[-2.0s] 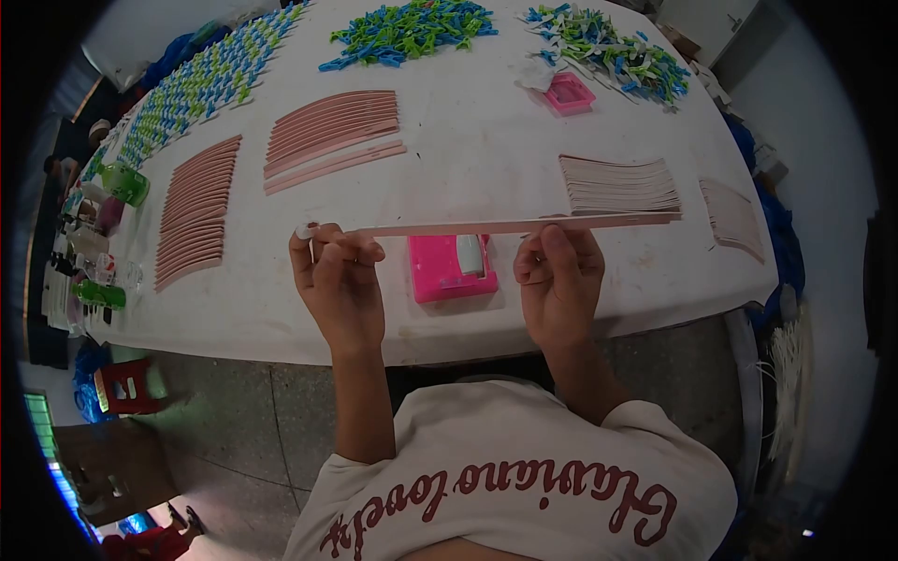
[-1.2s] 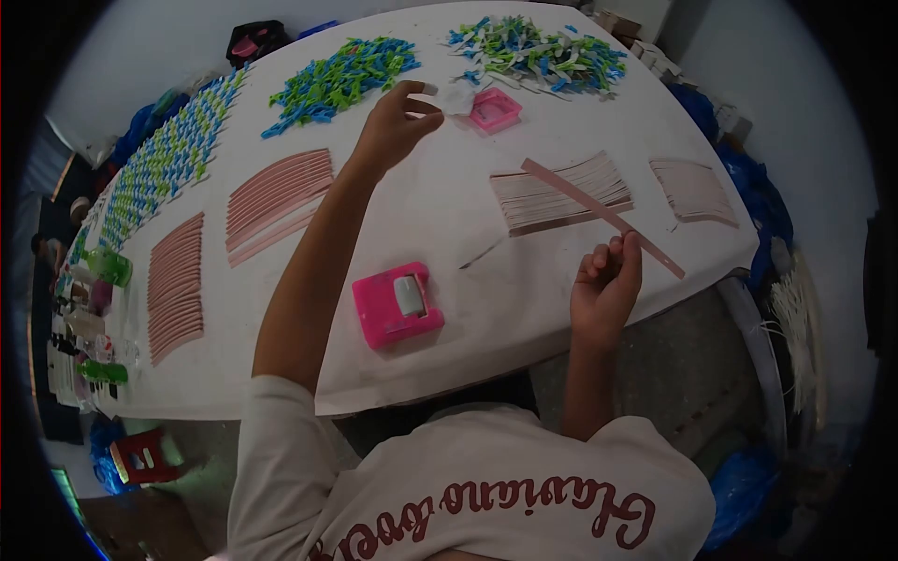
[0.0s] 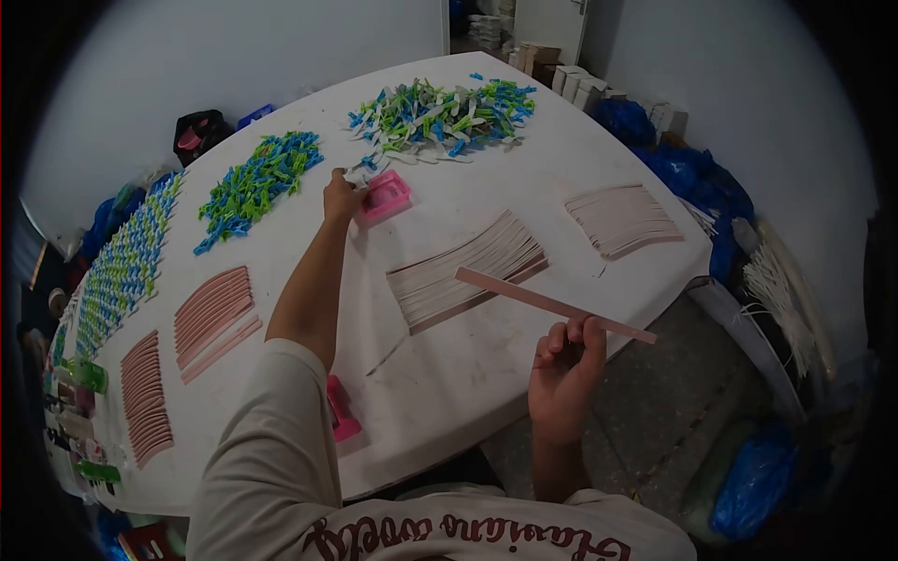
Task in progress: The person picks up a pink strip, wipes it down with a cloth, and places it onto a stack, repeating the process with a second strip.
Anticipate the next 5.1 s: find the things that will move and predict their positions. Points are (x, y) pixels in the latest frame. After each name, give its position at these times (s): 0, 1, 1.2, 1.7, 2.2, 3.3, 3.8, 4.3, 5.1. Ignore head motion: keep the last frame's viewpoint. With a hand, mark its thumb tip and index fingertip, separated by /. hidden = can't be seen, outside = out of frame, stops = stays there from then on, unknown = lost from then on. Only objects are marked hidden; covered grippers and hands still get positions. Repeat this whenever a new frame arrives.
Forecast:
pink strip: (556, 306) (535, 440) (525, 446) (501, 473) (515, 462) (542, 416) (524, 419) (494, 424) (494, 411)
white cloth: (356, 178) (442, 403) (436, 412) (436, 412) (436, 412) (436, 420) (453, 449) (447, 448) (439, 452)
left hand: (366, 188)/(346, 170) (400, 410)/(399, 388) (392, 438)/(370, 415) (458, 467)/(453, 458) (433, 466)/(418, 446) (426, 445)/(426, 436) (428, 437)/(400, 434) (418, 425)/(398, 423) (400, 423)/(380, 419)
right hand: (598, 317)/(586, 327) (538, 441)/(548, 434) (523, 446)/(532, 440) (512, 480)/(520, 479) (553, 465)/(550, 454) (548, 418)/(539, 406) (533, 428)/(531, 406) (508, 437)/(504, 406) (510, 419)/(501, 401)

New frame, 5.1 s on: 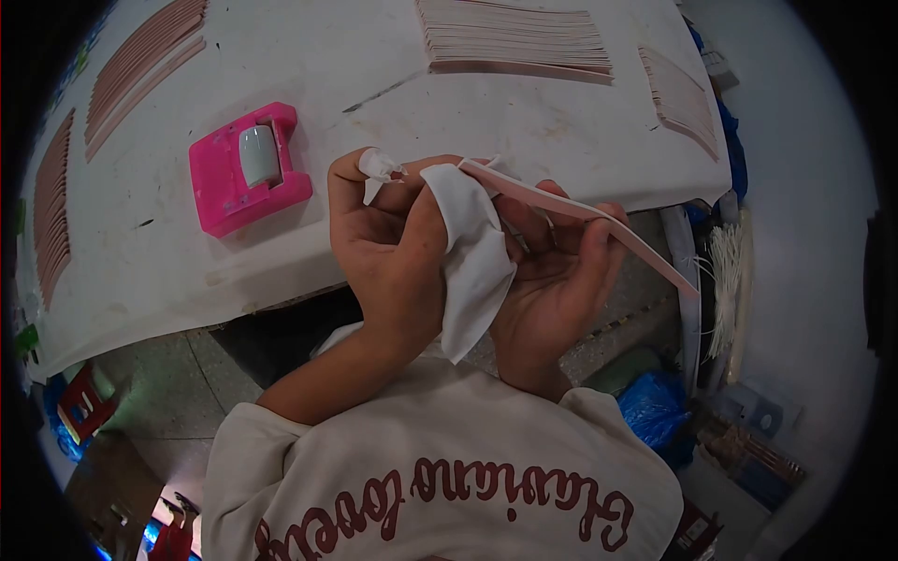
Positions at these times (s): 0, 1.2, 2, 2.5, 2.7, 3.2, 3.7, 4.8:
pink strip: (586, 212) (592, 239) (597, 215) (570, 192) (560, 185) (553, 198) (541, 184) (521, 205)
white cloth: (470, 252) (461, 236) (457, 228) (462, 222) (458, 223) (432, 215) (384, 197) (450, 231)
left hand: (432, 178)/(387, 165) (432, 197)/(362, 153) (410, 182)/(387, 147) (443, 177)/(423, 160) (436, 174)/(432, 168) (414, 170)/(405, 155) (343, 153)/(369, 129) (435, 180)/(412, 160)
right hand: (615, 233)/(598, 200) (610, 253)/(596, 222) (617, 227)/(593, 204) (589, 201)/(557, 181) (585, 193)/(544, 172) (552, 196)/(524, 178) (590, 213)/(554, 190) (600, 267)/(595, 247)

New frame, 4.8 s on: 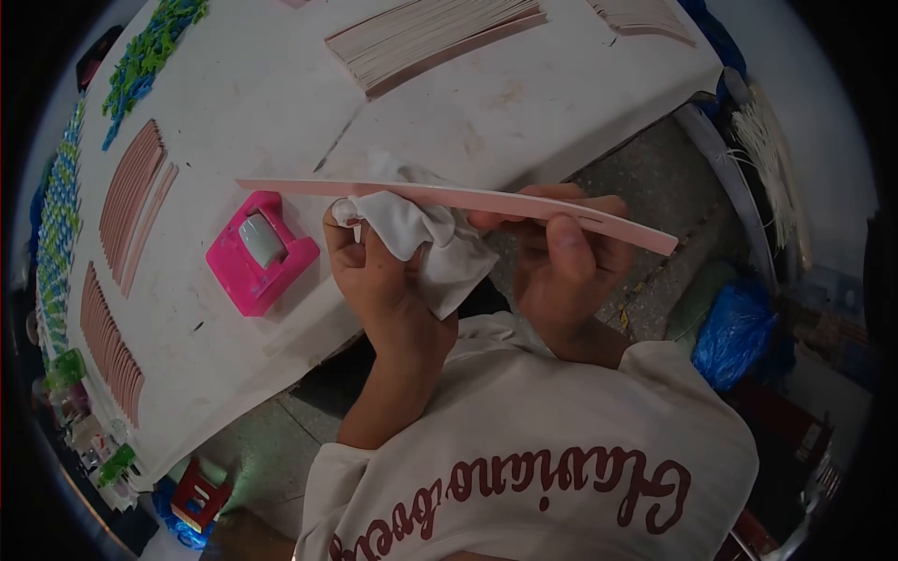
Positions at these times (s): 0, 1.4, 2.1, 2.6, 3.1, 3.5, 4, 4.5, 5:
pink strip: (456, 198) (365, 201) (356, 210) (343, 190) (442, 155) (442, 142) (479, 139) (506, 110) (596, 45)
white cloth: (425, 241) (420, 238) (406, 236) (426, 231) (485, 242) (476, 246) (490, 259) (510, 284) (500, 262)
left hand: (376, 210)/(360, 199) (361, 217)/(338, 189) (381, 229)/(323, 188) (367, 232)/(338, 168) (459, 228)/(426, 163) (451, 232)/(429, 155) (458, 253)/(449, 166) (481, 279)/(464, 183) (486, 282)/(429, 185)
right hand: (562, 221)/(551, 202) (594, 207)/(560, 191) (575, 224)/(560, 214) (566, 248)/(554, 231) (448, 114)/(405, 130) (442, 130)/(404, 152) (465, 101)/(449, 114) (504, 72)/(485, 84) (609, 15)/(590, 23)

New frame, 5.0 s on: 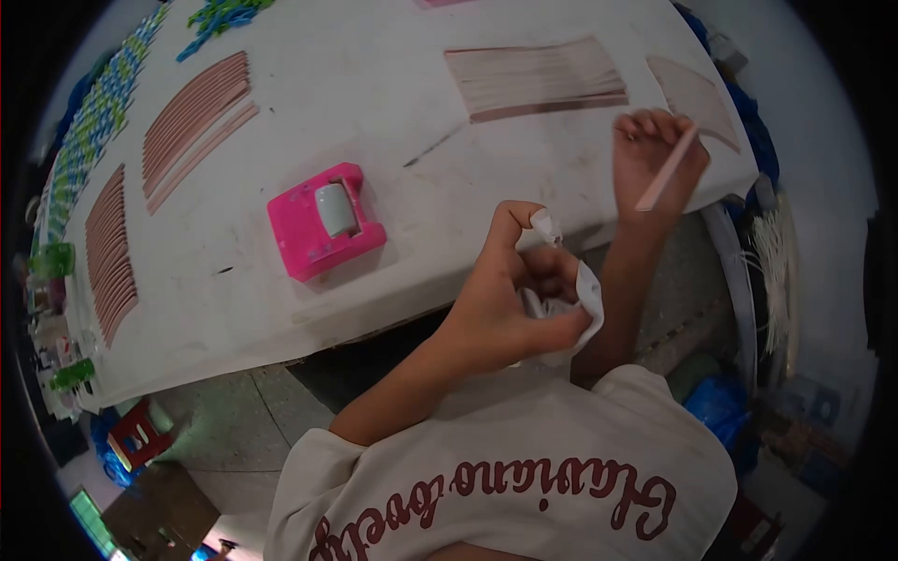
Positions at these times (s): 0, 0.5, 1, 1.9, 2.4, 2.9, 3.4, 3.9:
pink strip: (681, 151) (642, 107) (285, 232) (160, 198) (157, 205) (154, 219) (140, 312) (148, 472)
white cloth: (572, 295) (456, 236) stops
left hand: (574, 304)/(548, 218) (422, 198)/(373, 148) (206, 219)/(225, 202) (115, 250)/(114, 229) (123, 252)/(122, 241) (112, 267)/(113, 262) (96, 326)/(90, 309) (109, 444)/(84, 424)
right hand: (697, 132)/(683, 134) (632, 93)/(619, 109) (286, 231)/(300, 293) (440, 89)/(423, 64) (369, 113)/(372, 87) (374, 113)/(412, 72) (359, 179)/(414, 133) (331, 502)/(387, 538)

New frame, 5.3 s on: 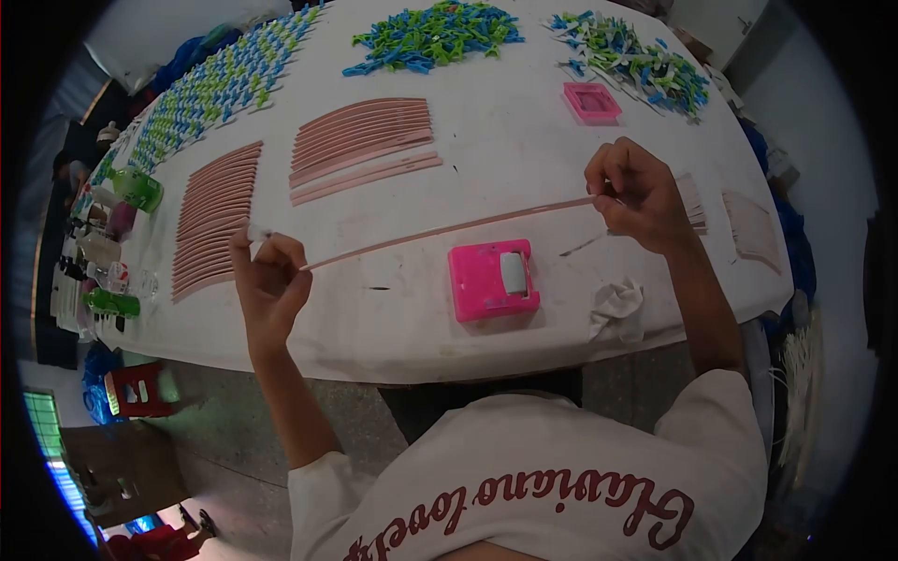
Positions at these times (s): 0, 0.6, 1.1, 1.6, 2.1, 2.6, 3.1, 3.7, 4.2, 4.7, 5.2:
pink strip: (449, 230) (352, 79) (360, 94) (363, 96) (360, 94) (359, 96) (359, 95) (360, 90) (361, 89) (361, 90) (362, 96)
left hand: (298, 266)/(257, 228) (286, 104)/(282, 78) (300, 115)/(299, 94) (290, 117)/(292, 96) (281, 124)/(286, 99) (289, 124)/(292, 100) (287, 119)/(298, 95) (293, 119)/(293, 95) stops
right hand: (601, 201)/(623, 184) (422, 67)/(428, 59) (422, 83)/(427, 74) (429, 81)/(433, 74) (429, 83)/(423, 80) (425, 83)/(424, 80) (427, 83)/(424, 81) (424, 80)/(425, 78) (423, 80)/(426, 79) (425, 86)/(428, 82) (428, 89)/(429, 85)

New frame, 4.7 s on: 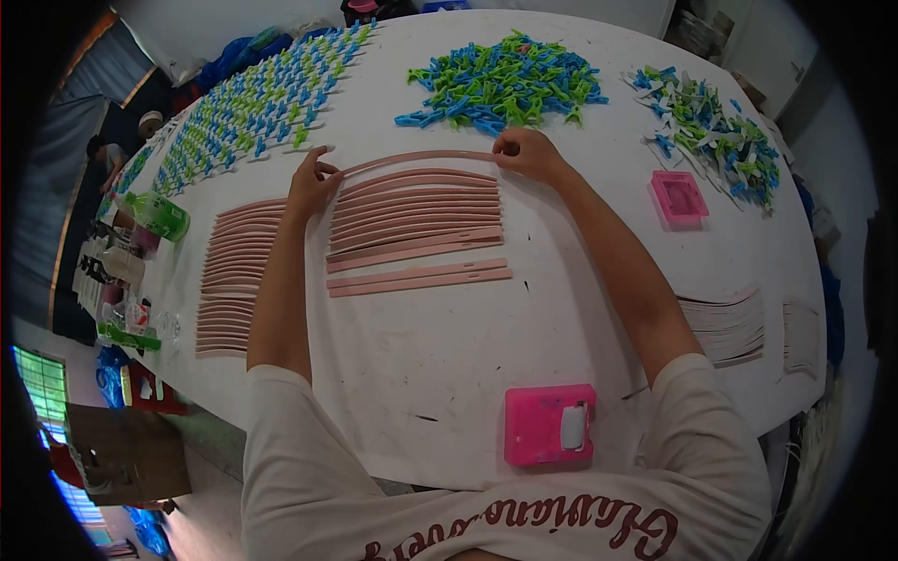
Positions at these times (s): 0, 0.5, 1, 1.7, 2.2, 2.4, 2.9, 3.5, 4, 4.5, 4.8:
left hand: (339, 175)/(329, 149) (340, 180)/(332, 155) (339, 182)/(331, 155) (318, 214)/(306, 190) (321, 275)/(307, 261) stops
right hand: (497, 158)/(500, 153) (501, 165)/(502, 159) (504, 163)/(504, 158) (534, 169)/(536, 171) (512, 250)/(515, 245) (509, 249)/(511, 244) (506, 237)/(510, 236) (505, 239)/(509, 237) (504, 243)/(507, 239) stops

